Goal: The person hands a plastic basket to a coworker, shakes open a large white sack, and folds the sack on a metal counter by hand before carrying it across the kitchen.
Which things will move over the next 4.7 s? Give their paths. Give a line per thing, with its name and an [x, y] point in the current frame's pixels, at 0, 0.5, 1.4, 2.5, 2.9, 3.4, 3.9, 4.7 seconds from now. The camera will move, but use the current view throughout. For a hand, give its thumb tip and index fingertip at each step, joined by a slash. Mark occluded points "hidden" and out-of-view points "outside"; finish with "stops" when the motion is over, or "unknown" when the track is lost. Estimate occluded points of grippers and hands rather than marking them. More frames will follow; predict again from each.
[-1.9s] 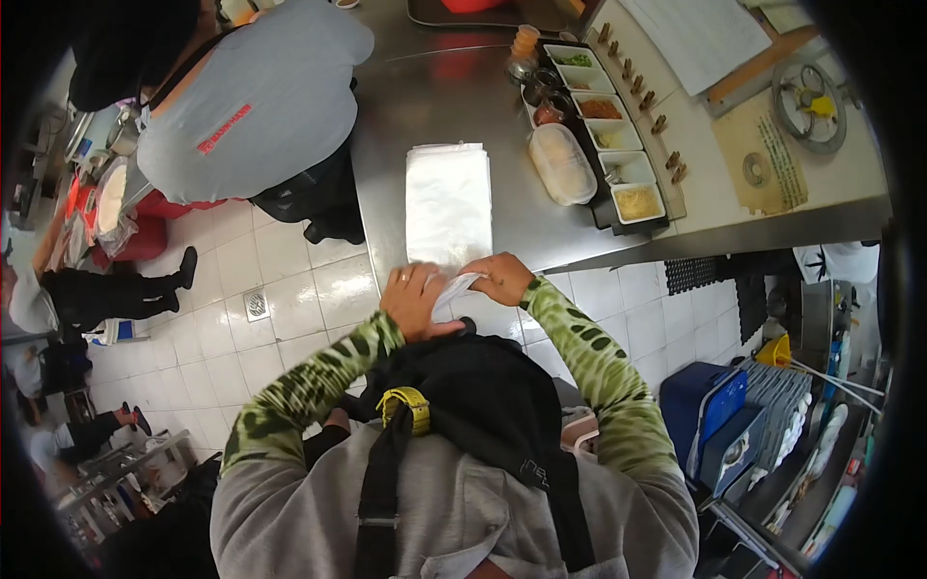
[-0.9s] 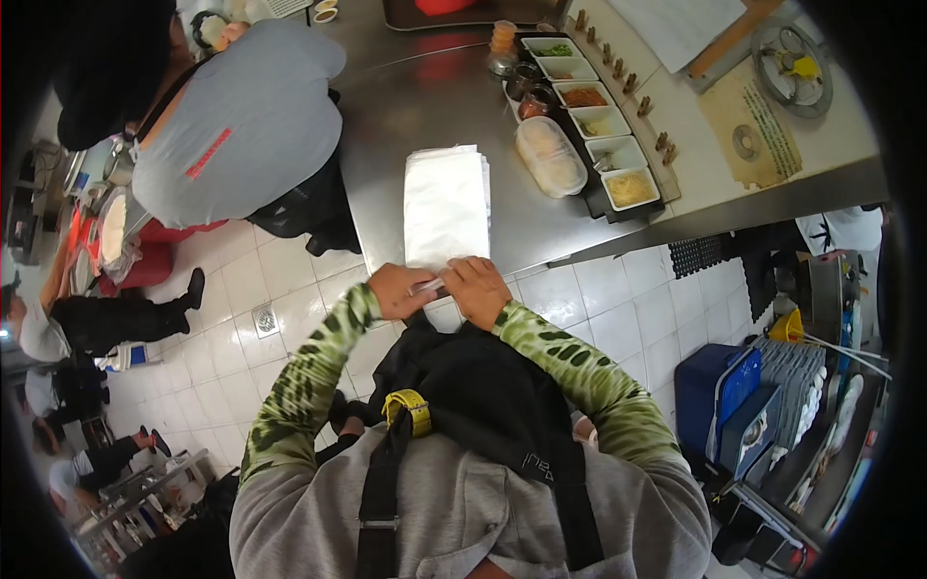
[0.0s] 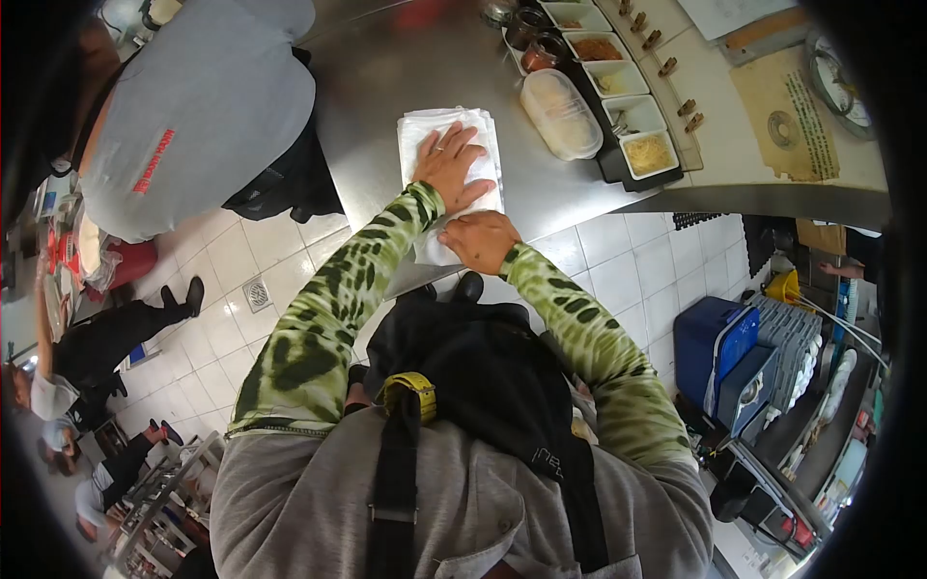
white plastic sack: [450, 185] [450, 179] [450, 184] [446, 190] [443, 192] [441, 195] [432, 181] [429, 178]
left hand: [484, 182]/[479, 150] [436, 269]/[438, 241] [453, 141]/[453, 103] [470, 135]/[465, 118] [468, 132]/[459, 122] [466, 173]/[451, 149] [459, 187]/[447, 153] [461, 171]/[451, 145]
right hand: [444, 238]/[455, 238] [445, 238]/[455, 239] [467, 265]/[454, 246] [458, 269]/[438, 252] [451, 277]/[436, 260] [448, 276]/[434, 259] [433, 250]/[429, 242] [426, 239]/[423, 230]

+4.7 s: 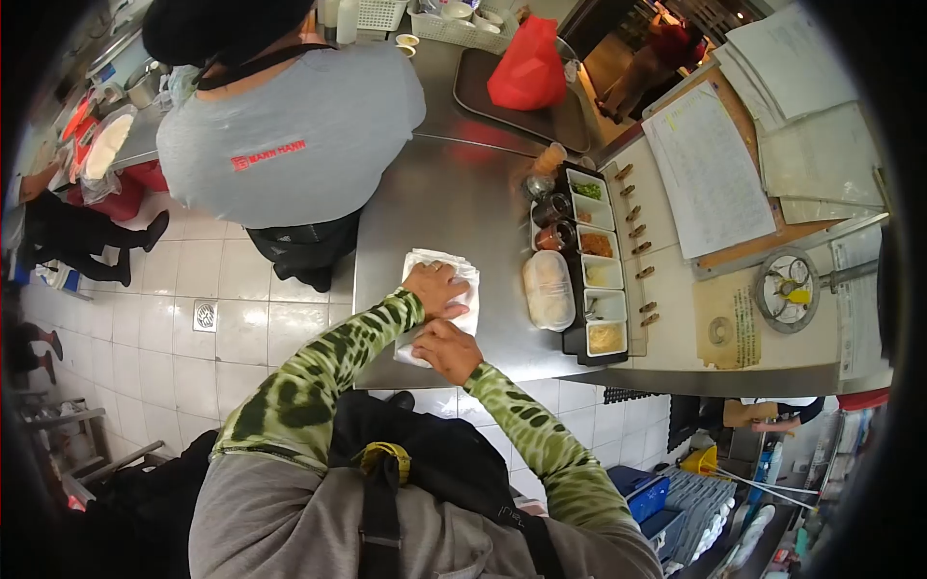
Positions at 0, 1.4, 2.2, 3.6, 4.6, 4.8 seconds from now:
left hand: [464, 311]/[463, 287] [466, 309]/[468, 289] [458, 300]/[468, 288] [455, 294]/[463, 285] [426, 312]/[433, 305] [430, 302]/[439, 290]
right hand: [419, 354]/[419, 346] [404, 363]/[415, 346] [411, 356]/[421, 348] [425, 340]/[428, 337] [435, 314]/[443, 319] [436, 310]/[443, 317]

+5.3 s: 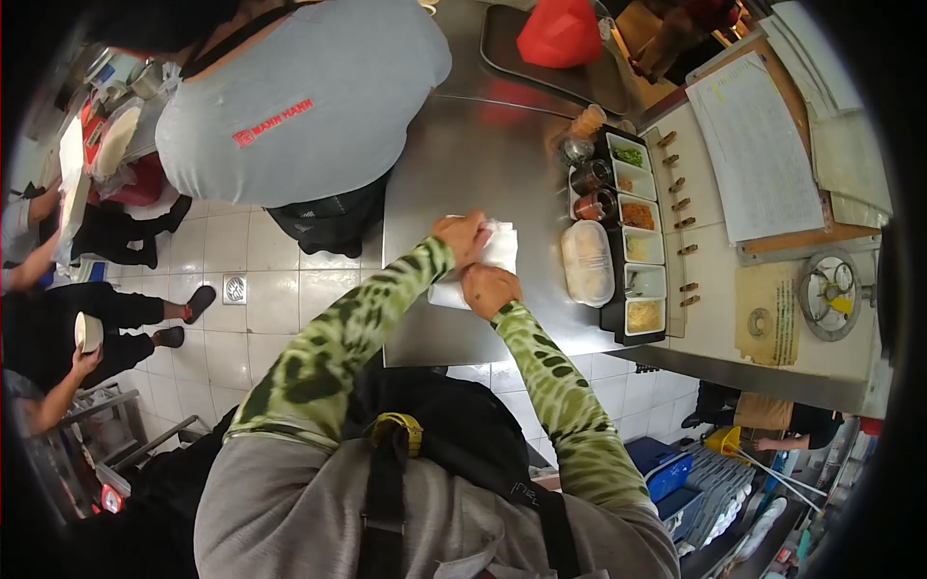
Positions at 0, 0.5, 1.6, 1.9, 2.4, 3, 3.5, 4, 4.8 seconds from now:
white plastic sack: [478, 261] [474, 258] [476, 261] [471, 262] [473, 251] [483, 246] [414, 294] [311, 395] [132, 444]
left hand: [485, 239]/[477, 230] [460, 313]/[465, 292] [467, 306]/[477, 280] [470, 307]/[479, 286] [483, 290]/[481, 275] [490, 270]/[487, 247] [421, 294]/[418, 264] [320, 408]/[289, 349] [124, 440]/[114, 412]
right hand: [467, 277]/[473, 282] [463, 270]/[471, 278] [479, 304]/[485, 279] [498, 250]/[521, 227] [499, 227]/[514, 221] [495, 288]/[500, 261] [421, 327]/[413, 303] [335, 435]/[313, 387] [142, 461]/[154, 450]

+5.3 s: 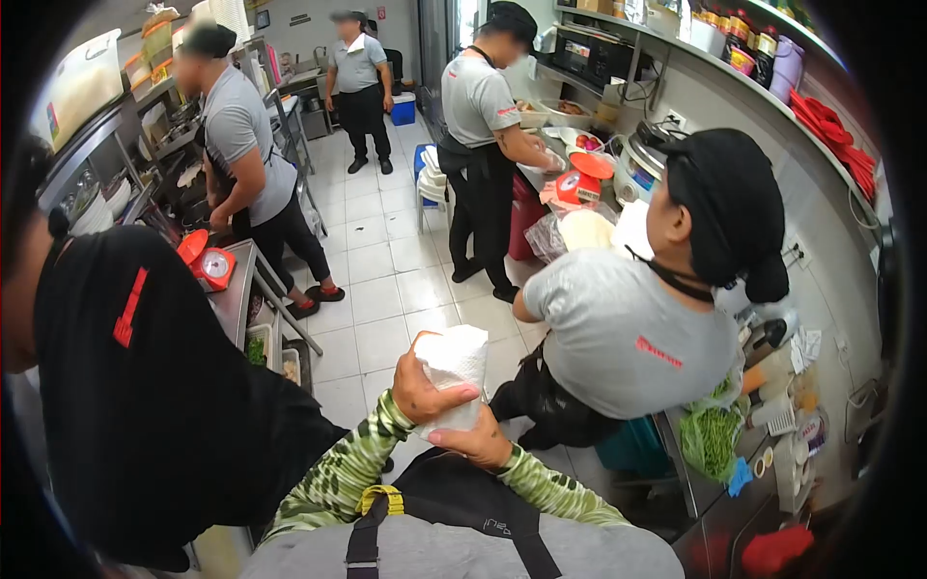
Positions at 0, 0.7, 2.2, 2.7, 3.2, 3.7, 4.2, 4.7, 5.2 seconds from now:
white plastic sack: [452, 376] [450, 244] [333, 129] [316, 116] [332, 107] [373, 103] [389, 96] [389, 87] [424, 64]
left hand: [473, 393]/[453, 344] [446, 250]/[473, 236] [331, 122]/[336, 125] [316, 109]/[320, 109] [334, 103]/[341, 102] [379, 110]/[384, 107] [387, 106]/[396, 102] [390, 89]/[394, 88] [424, 69]/[427, 64]
right hand: [433, 435]/[430, 404] [448, 274]/[443, 256] [342, 138]/[342, 125] [325, 117]/[327, 118] [330, 117]/[331, 118] [368, 97]/[373, 94] [386, 88]/[389, 87] [450, 27]/[451, 29] outside

